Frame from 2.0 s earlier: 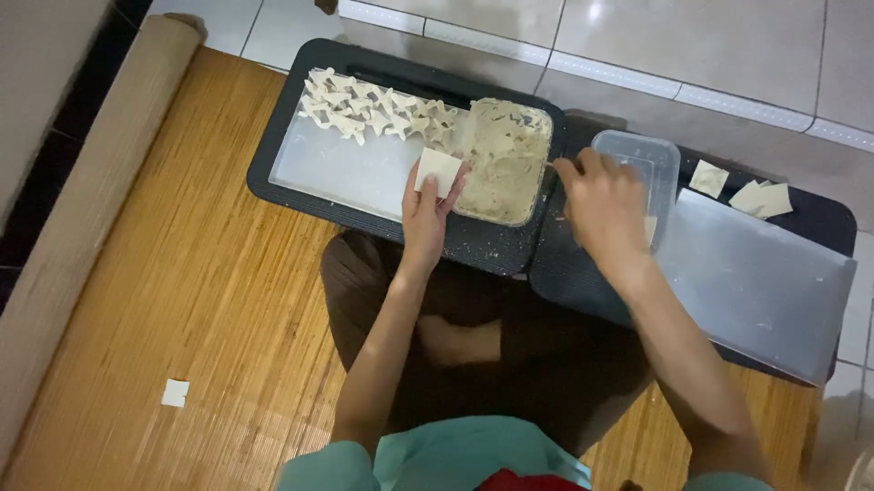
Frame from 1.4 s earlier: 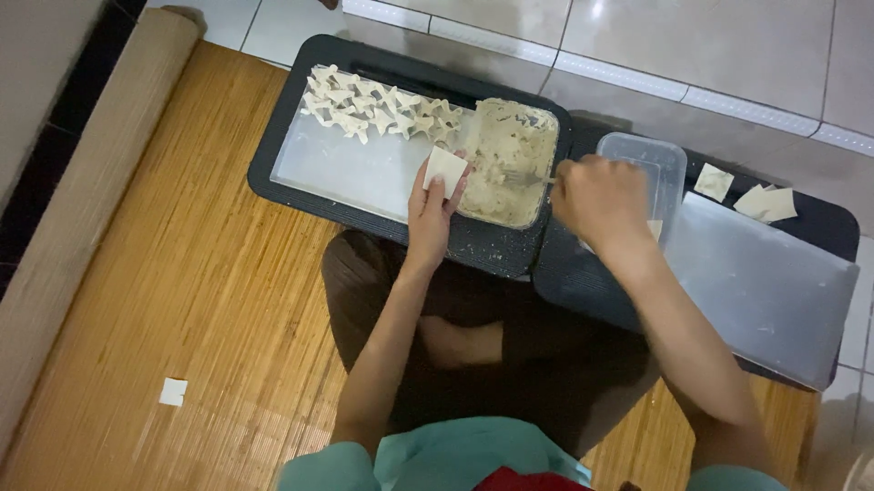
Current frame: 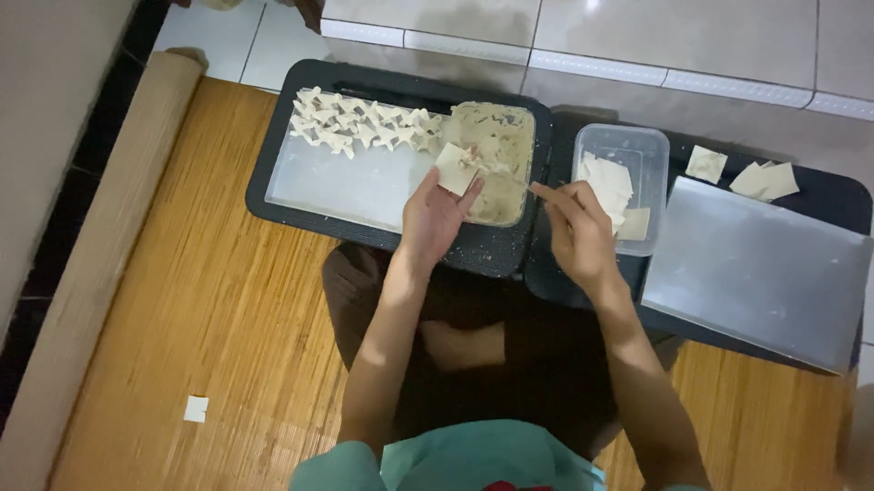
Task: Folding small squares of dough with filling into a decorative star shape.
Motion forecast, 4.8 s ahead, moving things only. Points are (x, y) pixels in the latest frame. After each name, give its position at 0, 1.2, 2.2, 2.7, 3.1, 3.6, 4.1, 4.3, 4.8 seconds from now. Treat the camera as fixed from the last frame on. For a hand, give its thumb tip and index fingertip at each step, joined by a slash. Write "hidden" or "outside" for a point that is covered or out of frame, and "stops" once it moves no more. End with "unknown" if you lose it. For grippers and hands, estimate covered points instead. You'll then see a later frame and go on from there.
square dough wrapper: (456, 168) (456, 165) (464, 173) (448, 189) (437, 190) (429, 192) (437, 193) stops
metal fork: (526, 185) (541, 186) (536, 203) (533, 231) (514, 243) (499, 238) (517, 234) (527, 222) (513, 230)
left hand: (429, 165)/(450, 145) (433, 165)/(451, 143) (442, 188)/(438, 178) (438, 204)/(424, 166) (429, 213)/(408, 177) (424, 218)/(393, 187) (411, 213)/(400, 189) (410, 209)/(402, 183) (423, 210)/(417, 181)
right hand: (553, 198)/(535, 185) (572, 204)/(555, 195) (572, 221)/(554, 206) (567, 255)/(553, 238) (554, 266)/(531, 251) (538, 266)/(512, 250) (558, 256)/(530, 243) (570, 242)/(543, 230) (546, 246)/(521, 236)

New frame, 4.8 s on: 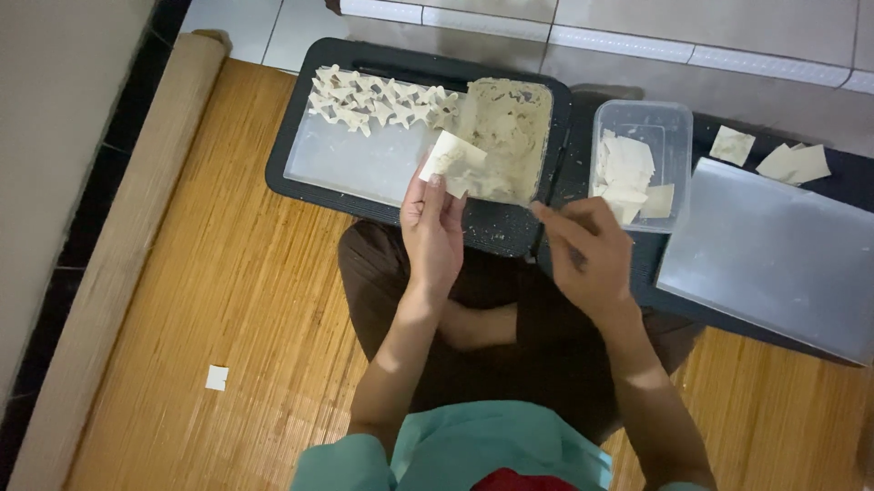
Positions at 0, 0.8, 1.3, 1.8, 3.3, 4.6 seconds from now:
square dough wrapper: (452, 162) (444, 164) (436, 164) (458, 166) (446, 169) (476, 173)
metal fork: (524, 202) (531, 202) (527, 206) (540, 199) (528, 200) (564, 178)
left hand: (436, 183)/(430, 155) (428, 185)/(422, 157) (420, 185)/(413, 158) (418, 181)/(421, 162) (423, 181)/(439, 163) (446, 175)/(461, 160)
right hand: (557, 219)/(532, 207) (570, 223)/(544, 205) (568, 226)/(542, 212) (584, 215)/(555, 205) (569, 214)/(544, 201) (621, 190)/(586, 186)

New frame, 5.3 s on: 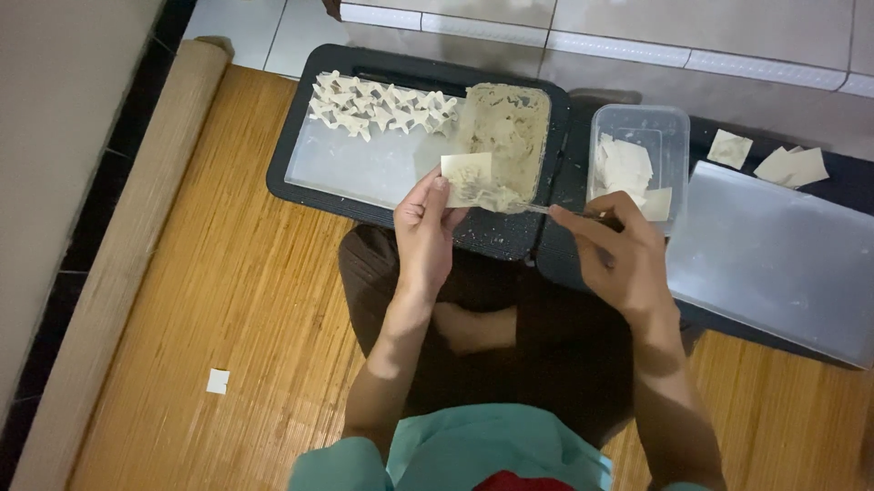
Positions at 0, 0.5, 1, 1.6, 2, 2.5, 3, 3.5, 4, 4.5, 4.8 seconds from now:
square dough wrapper: (466, 179) (458, 178) (455, 180) (449, 179) (460, 180) (466, 181) (442, 172) (441, 189) (463, 230) (475, 281) (485, 288)
metal fork: (538, 209) (561, 205) (545, 206) (557, 203) (549, 198) (568, 187) (540, 206) (527, 172) (538, 187) stops
left hand: (441, 183)/(450, 162) (433, 182)/(441, 162) (430, 185)/(439, 164) (424, 186)/(430, 163) (426, 186)/(441, 166) (444, 185)/(460, 174) (421, 183)/(436, 169) (417, 208)/(424, 175) (456, 256)/(434, 215) (488, 303)/(438, 250) (494, 305)/(445, 255)
right hand: (581, 214)/(555, 209) (606, 211)/(579, 206) (587, 216)/(561, 207) (593, 215)/(576, 204) (595, 211)/(570, 204) (621, 195)/(589, 188) (581, 224)/(555, 211) (535, 201)/(528, 174) (491, 232)/(486, 230) (502, 266)/(495, 265) (513, 269)/(504, 274)

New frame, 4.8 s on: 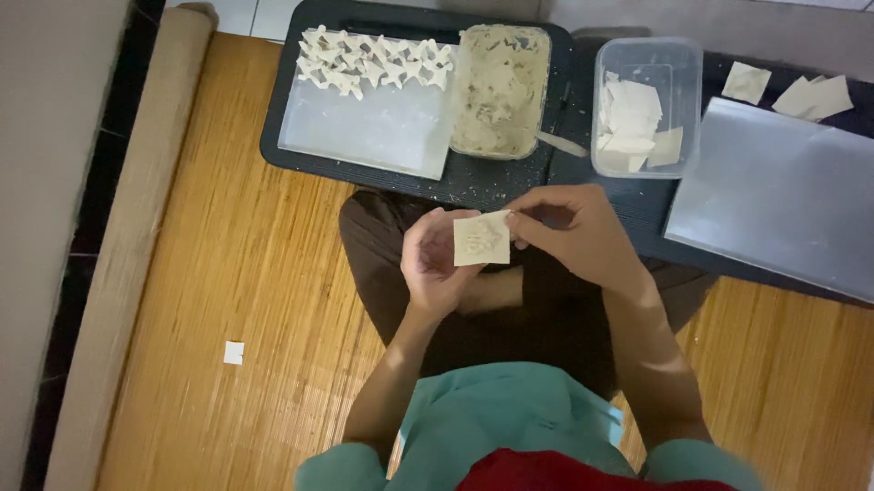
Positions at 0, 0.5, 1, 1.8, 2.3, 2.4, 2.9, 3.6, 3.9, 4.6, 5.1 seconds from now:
square dough wrapper: (482, 239) (485, 230) (483, 223) (496, 235) (513, 215) (511, 213) (519, 216) (527, 223) (532, 227) (530, 233) (525, 228)
left hand: (493, 257)/(439, 207) (493, 241)/(449, 203) (487, 224)/(433, 192) (488, 216)/(423, 178) (501, 231)/(460, 179) (497, 230)/(457, 183) (506, 231)/(472, 203) (518, 240)/(471, 213) (531, 236)/(477, 216) (528, 236)/(462, 206) (525, 234)/(464, 205)
right hand: (509, 216)/(500, 222) (502, 208)/(495, 224) (508, 204)/(495, 195) (507, 254)/(505, 231) (515, 215)/(511, 206) (511, 212)/(505, 205) (514, 220)/(508, 201) (524, 225)/(520, 205) (532, 224)/(528, 210) (528, 234)/(525, 218) (522, 226)/(520, 214)

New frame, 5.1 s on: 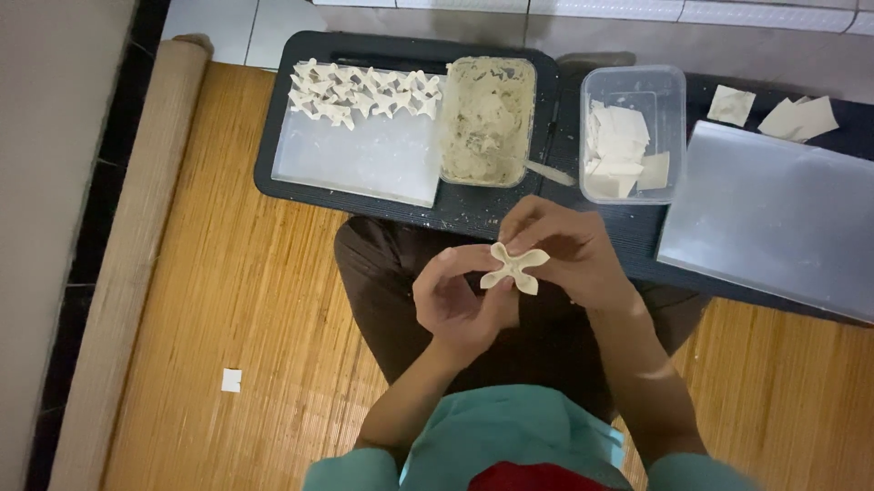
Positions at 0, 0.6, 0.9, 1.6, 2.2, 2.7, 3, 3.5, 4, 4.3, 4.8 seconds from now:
square dough wrapper: (513, 267) (514, 268) (511, 267) (505, 261) (495, 252) (497, 254) (496, 249) (481, 247) (489, 250) (484, 255) (426, 250)
left hand: (514, 272)/(452, 247) (512, 272)/(449, 242) (508, 269)/(449, 244) (504, 263)/(486, 236) (493, 260)/(453, 233) (497, 259)/(447, 236) (499, 257)/(444, 208) (490, 257)/(424, 205) (488, 254)/(443, 217) (488, 258)/(443, 229) (448, 254)/(403, 230)
right hand: (511, 264)/(508, 252) (509, 267)/(507, 252) (509, 265)/(510, 254) (498, 248)/(504, 233) (495, 251)/(494, 237) (497, 246)/(497, 238) (499, 237)/(495, 234) (507, 261)/(502, 243) (495, 250)/(494, 232) (491, 249)/(488, 237) (455, 249)/(446, 241)

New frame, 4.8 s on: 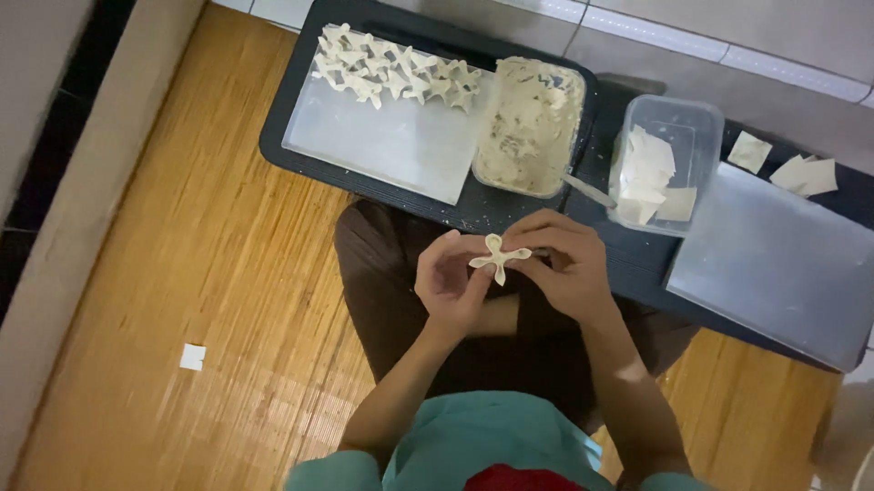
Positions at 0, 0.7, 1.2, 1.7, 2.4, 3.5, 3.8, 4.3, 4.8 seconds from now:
square dough wrapper: (498, 258) (376, 209) (380, 112) (394, 103) (390, 102) (401, 97) stops
left hand: (495, 260)/(455, 229) (386, 216)/(343, 190) (376, 219)/(356, 205) (377, 218)/(361, 203) (379, 218)/(363, 203) (385, 213)/(375, 202) (464, 210)/(456, 193) (519, 243)/(516, 210) (624, 272)/(614, 226)
right hand: (505, 256)/(501, 247) (376, 205)/(371, 199) (390, 110)/(385, 107) (404, 105)/(398, 94) (397, 106)/(390, 98) (430, 275)/(425, 271) (433, 327)/(407, 310) (607, 274)/(585, 252) (640, 108)/(644, 94)

